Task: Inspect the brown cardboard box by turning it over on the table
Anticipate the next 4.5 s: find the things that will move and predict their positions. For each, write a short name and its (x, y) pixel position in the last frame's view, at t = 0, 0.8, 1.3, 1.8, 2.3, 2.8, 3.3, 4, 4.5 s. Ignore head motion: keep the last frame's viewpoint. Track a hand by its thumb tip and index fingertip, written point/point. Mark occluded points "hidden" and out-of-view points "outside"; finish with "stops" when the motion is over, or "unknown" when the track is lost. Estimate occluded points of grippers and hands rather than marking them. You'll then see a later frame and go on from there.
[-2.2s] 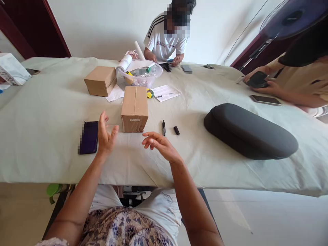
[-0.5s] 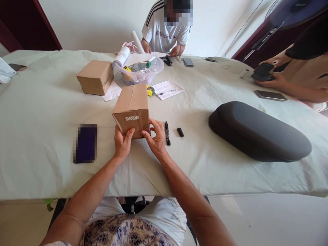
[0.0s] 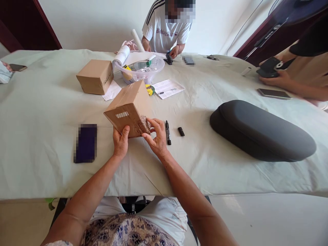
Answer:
brown cardboard box with black scribbles: (130, 110) (140, 115) (140, 116) (139, 116) (143, 117) (145, 117) (139, 116) (143, 116) (136, 115)
left hand: (128, 126)/(124, 118) (114, 119)/(119, 117) (120, 125)/(116, 110) (114, 119)/(116, 113) (118, 119)/(118, 113) (124, 123)/(118, 115) (120, 120)/(114, 117) (139, 130)/(112, 116) (125, 125)/(100, 111)
right hand: (142, 133)/(145, 119) (169, 118)/(165, 118) (165, 119)/(164, 116) (163, 121)/(163, 114) (168, 120)/(167, 113) (173, 119)/(172, 123) (163, 123)/(165, 116) (141, 131)/(168, 113) (159, 129)/(162, 118)

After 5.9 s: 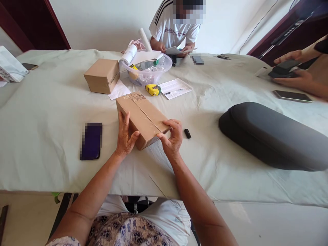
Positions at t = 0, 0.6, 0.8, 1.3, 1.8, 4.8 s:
brown cardboard box with black scribbles: (142, 120) (146, 117) (147, 114) (147, 108) stops
left hand: (138, 133)/(127, 111) (139, 135)/(136, 115) (136, 130)/(132, 112) (134, 131)/(133, 124) (141, 131)/(133, 121) unknown
right hand: (158, 135)/(163, 123) (164, 129)/(163, 122) (158, 128)/(166, 117) (151, 135)/(154, 134) (147, 132)/(157, 128) (164, 123)/(168, 123)

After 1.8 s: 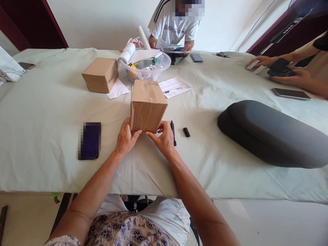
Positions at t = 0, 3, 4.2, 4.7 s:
right hand: (146, 131)/(156, 127) (162, 122)/(167, 121) (162, 122)/(170, 116) (146, 129)/(169, 115)

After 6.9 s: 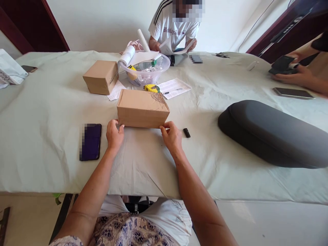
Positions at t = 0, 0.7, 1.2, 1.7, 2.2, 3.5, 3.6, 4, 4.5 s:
brown cardboard box with black scribbles: (142, 109) (144, 113) (147, 118) (146, 115) (145, 112) (142, 110) (141, 109) (140, 115) (143, 117)
left hand: (121, 126)/(119, 125) (140, 129)/(116, 121) (128, 125)/(119, 118) (124, 124)/(120, 122) (125, 128)/(122, 125) (130, 125)/(116, 115) (124, 123)/(114, 114) (131, 124)/(114, 113) (139, 127)/(120, 116)
right hand: (161, 127)/(163, 128) (149, 128)/(170, 123) (170, 123)/(174, 120) (167, 121)/(169, 123) (158, 130)/(161, 129) (152, 127)/(163, 119) (154, 127)/(163, 119) (157, 130)/(158, 125) (148, 129)/(163, 121)

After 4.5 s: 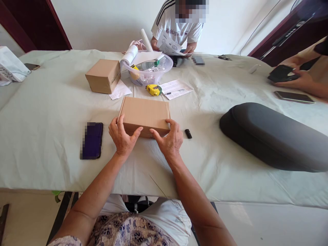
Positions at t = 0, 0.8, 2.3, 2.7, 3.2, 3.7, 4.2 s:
brown cardboard box with black scribbles: (145, 117) (138, 117) (142, 112) (139, 111) (139, 109) (146, 106) (141, 106)
left hand: (141, 126)/(122, 115) (126, 121)/(120, 112) (130, 124)/(124, 112) (124, 123)/(121, 112) (127, 122)/(121, 112) (121, 120)/(122, 112) (124, 122)/(127, 118)
right hand: (150, 128)/(165, 121) (151, 133)/(152, 128) (159, 124)/(160, 125) (151, 134)/(153, 132) (155, 131)/(154, 129) (161, 125)/(164, 118) (145, 131)/(150, 118)

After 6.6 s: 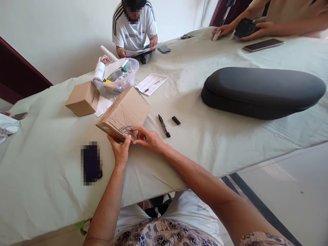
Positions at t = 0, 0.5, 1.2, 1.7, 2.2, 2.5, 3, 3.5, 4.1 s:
brown cardboard box with black scribbles: (124, 115) (126, 114) (127, 113) (122, 119) (126, 122) (126, 122) (122, 123) stops
right hand: (132, 143)/(132, 131) (137, 132)/(137, 123) (145, 120)/(154, 108) (147, 120)/(151, 120) (148, 117)/(152, 121) (149, 117)/(150, 121) (145, 131)/(146, 129) (143, 125)/(149, 126) (133, 134)/(148, 118)

